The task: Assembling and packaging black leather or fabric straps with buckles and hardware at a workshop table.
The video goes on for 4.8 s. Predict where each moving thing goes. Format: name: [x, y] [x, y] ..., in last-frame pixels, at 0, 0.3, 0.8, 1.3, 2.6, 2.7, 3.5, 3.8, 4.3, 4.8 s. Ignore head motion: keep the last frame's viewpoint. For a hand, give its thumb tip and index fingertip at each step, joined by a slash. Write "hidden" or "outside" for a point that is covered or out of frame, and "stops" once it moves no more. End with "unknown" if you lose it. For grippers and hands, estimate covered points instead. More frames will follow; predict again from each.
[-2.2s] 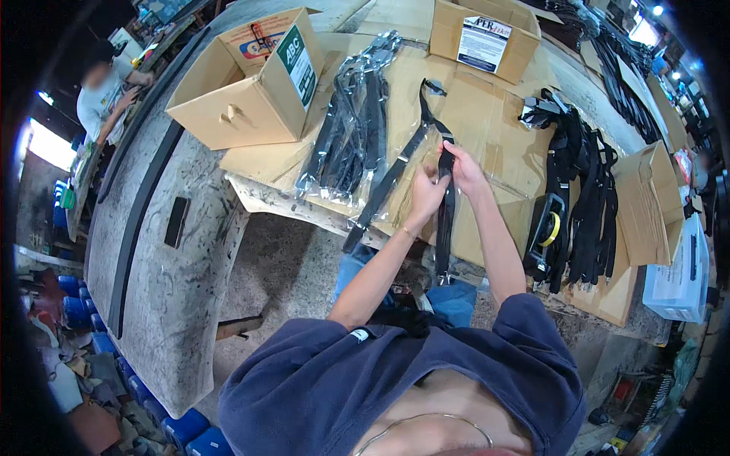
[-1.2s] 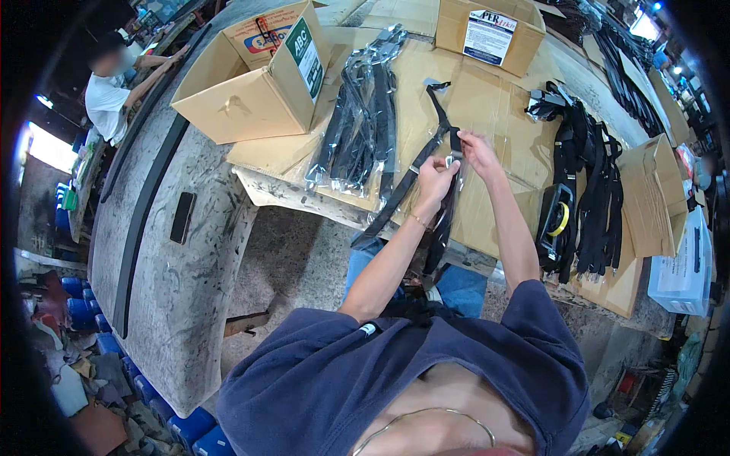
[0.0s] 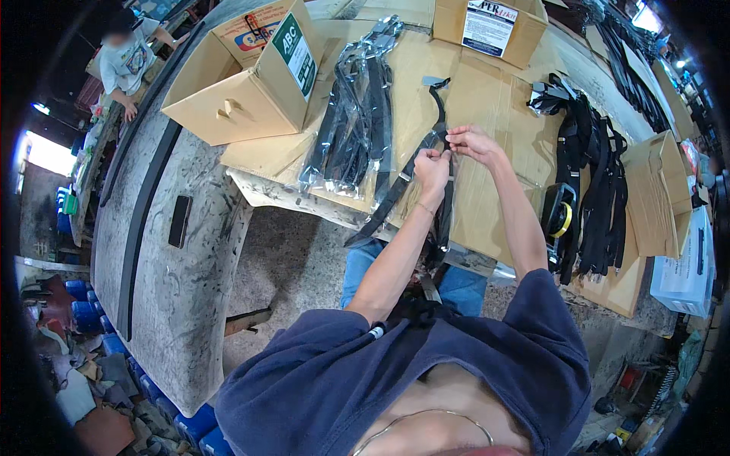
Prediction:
black Y-shaped strap in clear plastic sleeves: [438, 136] [436, 139] [434, 130] [443, 129] [439, 168] [426, 185] [405, 238] [414, 237] [420, 233] [425, 239]
left hand: [449, 152]/[439, 156] [444, 146]/[434, 149] [444, 138]/[433, 148] [446, 139]/[442, 143] [429, 169]/[425, 160] [417, 185]/[410, 175] [397, 240]/[392, 232] [408, 246]/[403, 236] [417, 246]/[413, 229] [414, 234]/[418, 212]
right hand: [447, 137]/[446, 133] [442, 136]/[445, 138] [445, 122]/[445, 125] [448, 139]/[449, 125] [464, 201]/[458, 192] [460, 211]/[451, 204] [431, 241]/[419, 242] [429, 241]/[424, 233] [429, 240]/[429, 226] [437, 237]/[435, 226]

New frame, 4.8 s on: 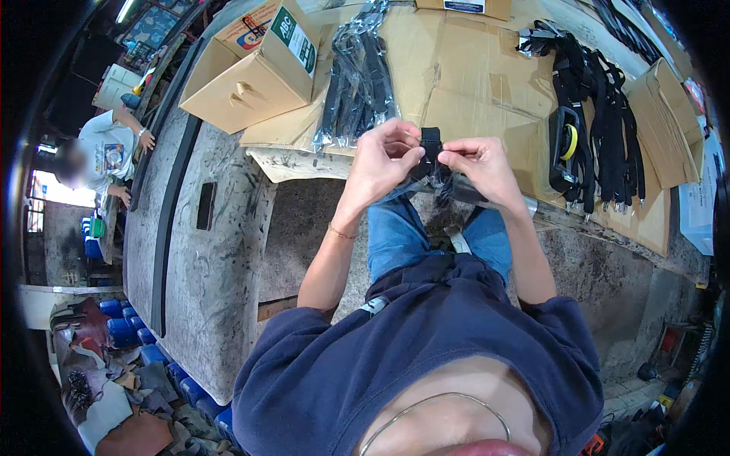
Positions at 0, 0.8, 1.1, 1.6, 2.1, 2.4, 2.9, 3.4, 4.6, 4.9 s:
black Y-shaped strap in clear plastic sleeves: [430, 160] [421, 48] [394, 12] outside outside [417, 2] [423, 10] [425, 13] hidden outside
left hand: [418, 155]/[418, 134] [410, 30]/[405, 24] outside outside outside outside outside outside outside outside
right hand: [442, 156]/[439, 149] [437, 31]/[432, 24] outside outside outside outside outside [445, 8]/outside unknown

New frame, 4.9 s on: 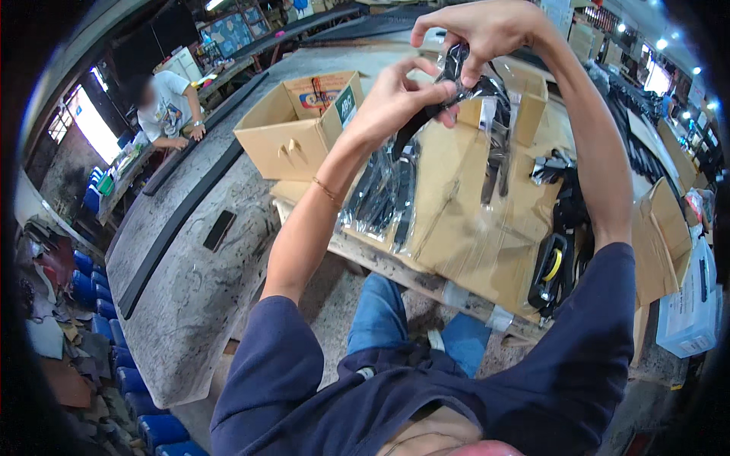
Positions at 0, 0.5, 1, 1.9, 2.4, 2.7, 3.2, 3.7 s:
black Y-shaped strap in clear plastic sleeves: [470, 82] [438, 219] [418, 243] [433, 257] [437, 259] [442, 263] [435, 256] [435, 258]
left hand: [449, 86]/[440, 80] [426, 222]/[428, 227] [398, 267]/[400, 271] [408, 280]/[410, 287] [414, 285]/[416, 291] [427, 286]/[429, 293] [433, 290]/[436, 291] [432, 293]/[436, 295]
right hand: [474, 85]/[421, 41] [443, 212]/[416, 182] [545, 320]/[548, 316] [550, 300]/[550, 299] [540, 312]/[547, 294] [495, 304]/[498, 295] [433, 280]/[429, 275] [432, 283]/[428, 280]

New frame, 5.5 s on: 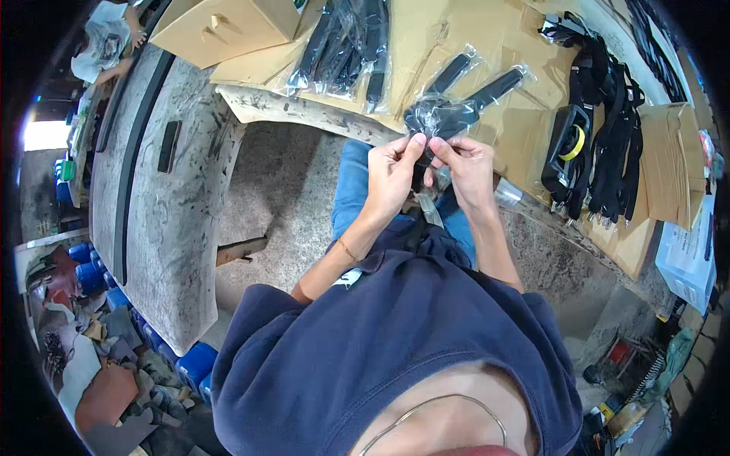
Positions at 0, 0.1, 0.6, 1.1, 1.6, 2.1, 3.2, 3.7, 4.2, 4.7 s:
black Y-shaped strap in clear plastic sleeves: [445, 116] [448, 111] [451, 106] [486, 98] [495, 93] [495, 95] [505, 87] [502, 84] [510, 90] [513, 94]
left hand: [422, 135]/[437, 155] [422, 130]/[436, 152] [408, 118]/[449, 132] [478, 121]/[476, 92] [487, 58]/[491, 70] [496, 67]/[496, 70] [512, 51]/[510, 44] [505, 53]/[504, 48] [517, 55]/[512, 55] [520, 66]/[519, 61]
right hand: [435, 141]/[435, 152] [442, 135]/[438, 145] [476, 154]/[475, 135] [494, 57]/[487, 60] [518, 64]/[509, 46] [518, 75]/[515, 61] [538, 66]/[546, 56] [533, 59]/[531, 45] [529, 58]/[538, 38] [532, 56]/[542, 49]

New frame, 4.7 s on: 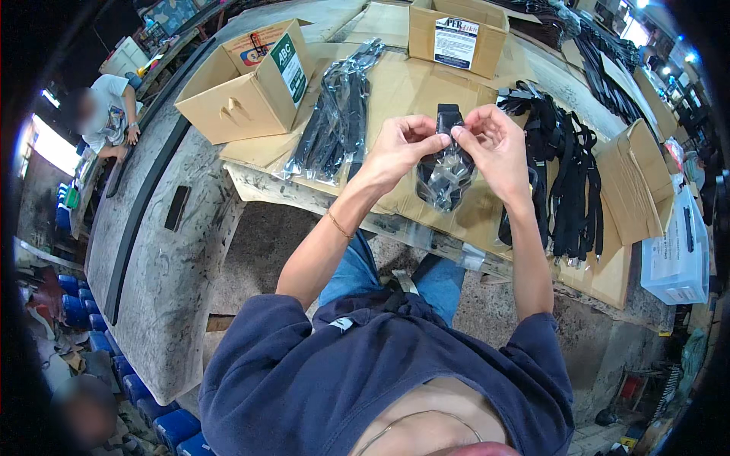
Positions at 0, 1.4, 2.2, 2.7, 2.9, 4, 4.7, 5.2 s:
black Y-shaped strap in clear plastic sleeves: [446, 163] [425, 157] [430, 163] [434, 170] [434, 177] [442, 191] stops
left hand: [448, 140]/[449, 137] [427, 143]/[425, 127] [417, 155]/[424, 136] [414, 159]/[418, 149] [413, 161]/[417, 154] [413, 177]/[415, 174] [420, 183]/[421, 182] [418, 181]/[421, 180]
right hand: [456, 130]/[464, 123] [438, 141]/[439, 130] [439, 144]/[440, 121] [434, 154]/[436, 140] [433, 159]/[436, 146] [521, 222]/[519, 224] [517, 239]/[522, 232] [514, 241]/[524, 232]

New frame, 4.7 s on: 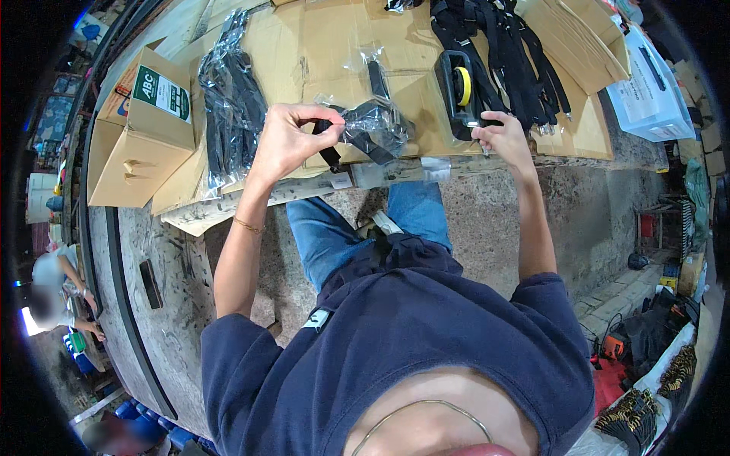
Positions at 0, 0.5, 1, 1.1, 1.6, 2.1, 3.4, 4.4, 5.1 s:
black Y-shaped strap in clear plastic sleeves: [371, 125] [368, 124] [370, 125] [370, 125] [373, 125] [370, 128] [381, 138] [408, 94] [392, 8]
left hand: [337, 129]/[337, 127] [333, 129]/[336, 125] [333, 130]/[336, 127] [334, 130]/[336, 127] [342, 128]/[345, 121] [347, 125]/[346, 119] [360, 138]/[368, 126] [404, 88]/[398, 92] [389, 25]/[357, 3]
right hand: [476, 131]/[478, 121] [474, 135]/[480, 121] [479, 132]/[479, 119] [478, 135]/[475, 121] [475, 140]/[478, 114] [375, 119]/[372, 112] [383, 122]/[374, 116] [423, 81]/[413, 78] outside

